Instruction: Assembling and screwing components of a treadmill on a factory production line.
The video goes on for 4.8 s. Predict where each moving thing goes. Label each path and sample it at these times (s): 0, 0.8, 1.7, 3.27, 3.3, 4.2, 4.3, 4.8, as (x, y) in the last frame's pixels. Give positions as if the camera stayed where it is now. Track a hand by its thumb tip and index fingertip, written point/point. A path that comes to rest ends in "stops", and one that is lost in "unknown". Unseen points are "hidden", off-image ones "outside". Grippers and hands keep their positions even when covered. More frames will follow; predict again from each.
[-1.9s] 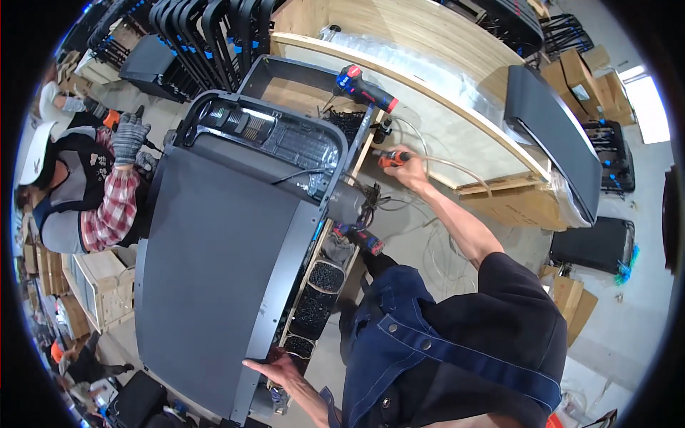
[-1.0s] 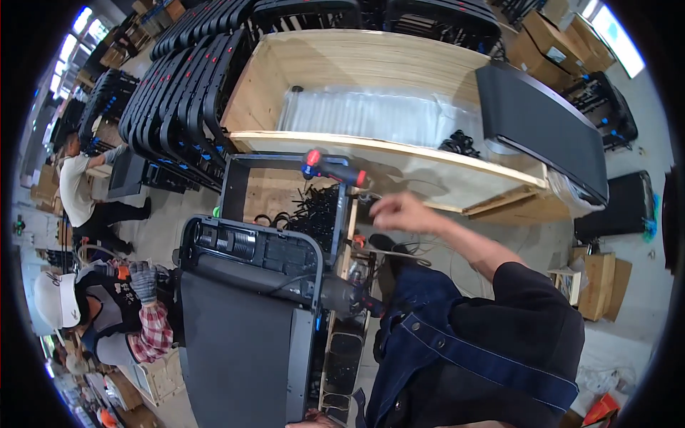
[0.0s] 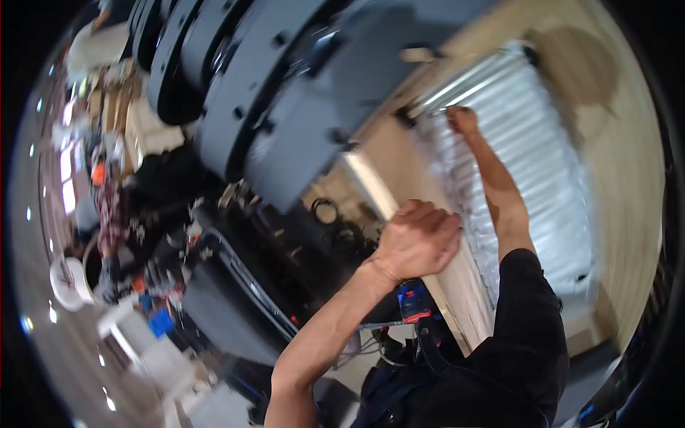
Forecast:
silver roller with black pulley: (466, 83) (568, 192) (297, 409) (330, 389) (330, 389) (210, 278) (199, 249) (194, 242)
black rubber drive belt loop: hidden hidden (355, 228) (319, 396) (319, 395) (206, 252) (193, 222) (173, 232)
left hand: (453, 233)/(455, 223) (470, 229)/(462, 220) (304, 411)/(303, 396) (336, 394)/(327, 372) (334, 394)/(325, 373) (204, 304)/(194, 297) (202, 280)/(198, 275) (190, 276)/(183, 277)
right hand: (447, 107)/(450, 117) (544, 256)/(552, 258) (345, 244)/(348, 234) (326, 404)/(330, 399) (328, 405)/(333, 401) (200, 266)/(213, 245) (184, 236)/(204, 216) (173, 246)/(187, 230)

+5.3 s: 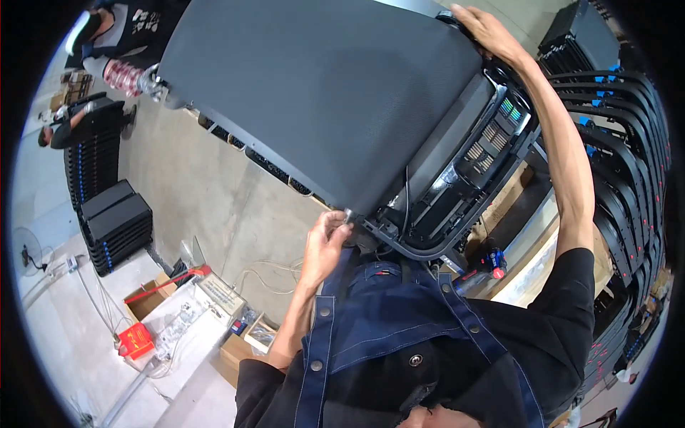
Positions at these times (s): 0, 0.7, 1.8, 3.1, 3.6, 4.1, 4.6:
left hand: (345, 225)/(344, 216) (351, 236)/(347, 233) (382, 232)/(371, 219) (384, 217)/(401, 228) (386, 209)/(402, 221) (383, 208)/(394, 217) (384, 215)/(397, 210)
right hand: (453, 10)/(460, 23) (501, 51)/(503, 64) (541, 90)/(547, 87) (438, 257)/(443, 261) (409, 252)/(415, 249) (398, 236)/(405, 233) (394, 240)/(401, 237)

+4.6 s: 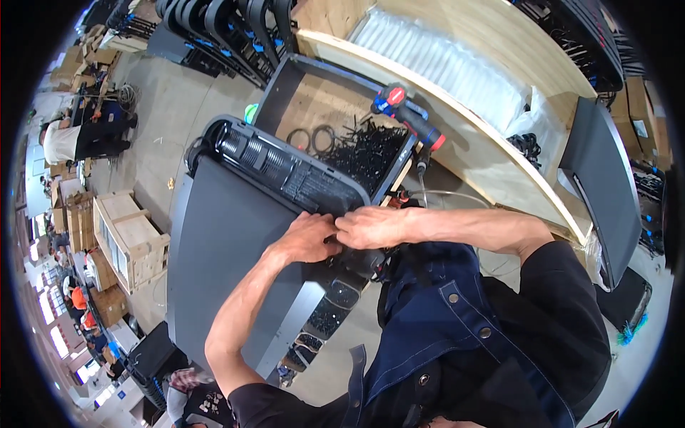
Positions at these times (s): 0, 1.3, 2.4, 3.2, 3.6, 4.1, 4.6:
blue and red cordless drill with long bit: (405, 113) (446, 180) (422, 158) (414, 157) (411, 155) (416, 163) (406, 154)
left hand: (336, 251)/(335, 236) (336, 254)/(335, 247) (333, 259)/(335, 241) (336, 262)/(333, 248) (334, 264)/(331, 248) (299, 225)/(283, 205) (275, 293)/(257, 293)
right hand: (355, 242)/(354, 233) (449, 204)/(436, 180) (433, 181)/(413, 161) (421, 180)/(412, 165) (425, 182)/(410, 167) (429, 186)/(423, 179) (419, 177)/(409, 166)

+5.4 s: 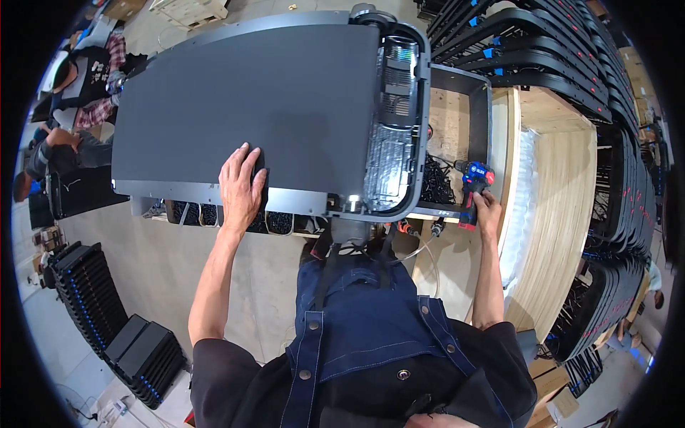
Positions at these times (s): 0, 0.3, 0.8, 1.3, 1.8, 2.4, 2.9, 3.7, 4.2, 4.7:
treadmill deck with dark belt: (273, 118) (265, 116) (233, 109) (235, 100) (234, 53) (303, 123) (298, 116) (264, 107) (267, 103) (301, 98)
blue and red cordless drill with short bit: (320, 246) (320, 246) (320, 246) (320, 246) (320, 246) (320, 246) hidden hidden hidden (341, 220)
left hand: (260, 170)/(253, 149) (216, 188)/(209, 166) (183, 189)/(174, 169) (162, 192)/(161, 178) unknown
right hand: (476, 193)/(482, 189) (473, 225)/(485, 218) (259, 217)/(266, 206) (252, 193)/(253, 187) (198, 164)/(193, 172) (300, 183)/(289, 175) (312, 180)/(304, 178) (274, 209)/(280, 211) (256, 213)/(262, 191) (324, 232)/(355, 225)

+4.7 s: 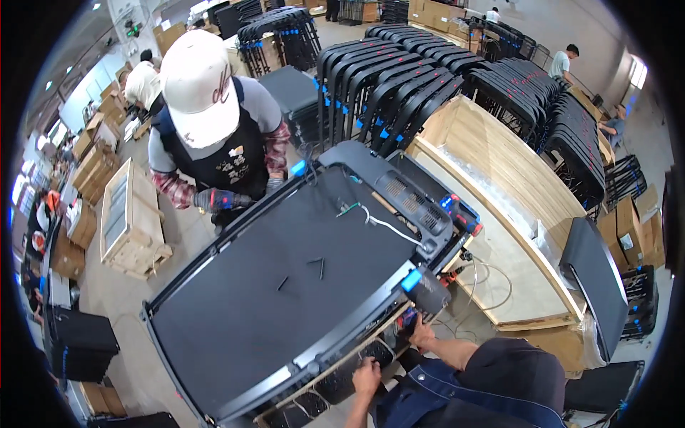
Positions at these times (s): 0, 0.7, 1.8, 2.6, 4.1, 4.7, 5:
blue and red cordless drill with short bit: (410, 321) (442, 336) (441, 345) (423, 318) (451, 271) (425, 260) (420, 261)
left hand: (378, 364)/(372, 360) (378, 355)/(369, 359) (374, 348)/(371, 349) (356, 340)/(367, 339) (378, 288)/(374, 288) (380, 280)/(377, 276) (381, 280)/(378, 274)
right hand: (408, 339)/(421, 314) (444, 358)/(425, 343) (445, 359)/(445, 350) (431, 337)/(421, 326) (448, 293)/(440, 277) (443, 266)/(439, 258) (444, 265)/(438, 259)

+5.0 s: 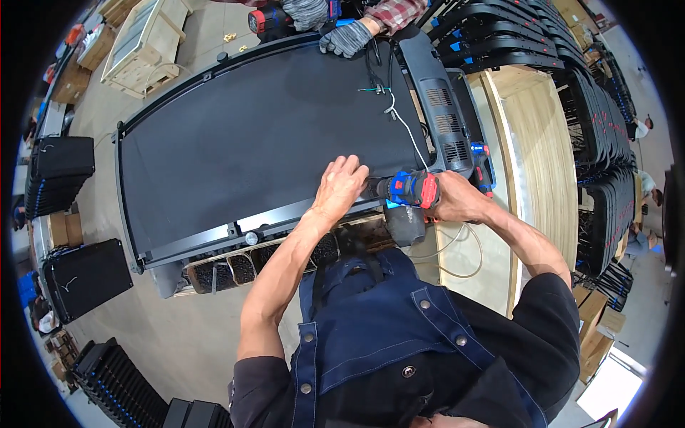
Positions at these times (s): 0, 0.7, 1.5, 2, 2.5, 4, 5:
blue and red cordless drill with short bit: (412, 189) (404, 212) (414, 211) (410, 211) (409, 215) (433, 251) (422, 213)
left hand: (361, 184)/(362, 177) (366, 183)/(366, 178) (366, 183)/(365, 175) (365, 183)/(364, 177) (363, 183)/(363, 176) (351, 220)/(365, 227) (364, 183)/(360, 175)
right hand: (433, 211)/(430, 200) (427, 208)/(402, 189) (423, 223)/(415, 200) (422, 226)/(412, 201) (422, 231)/(412, 207) (421, 281)/(421, 254) (429, 229)/(428, 211)

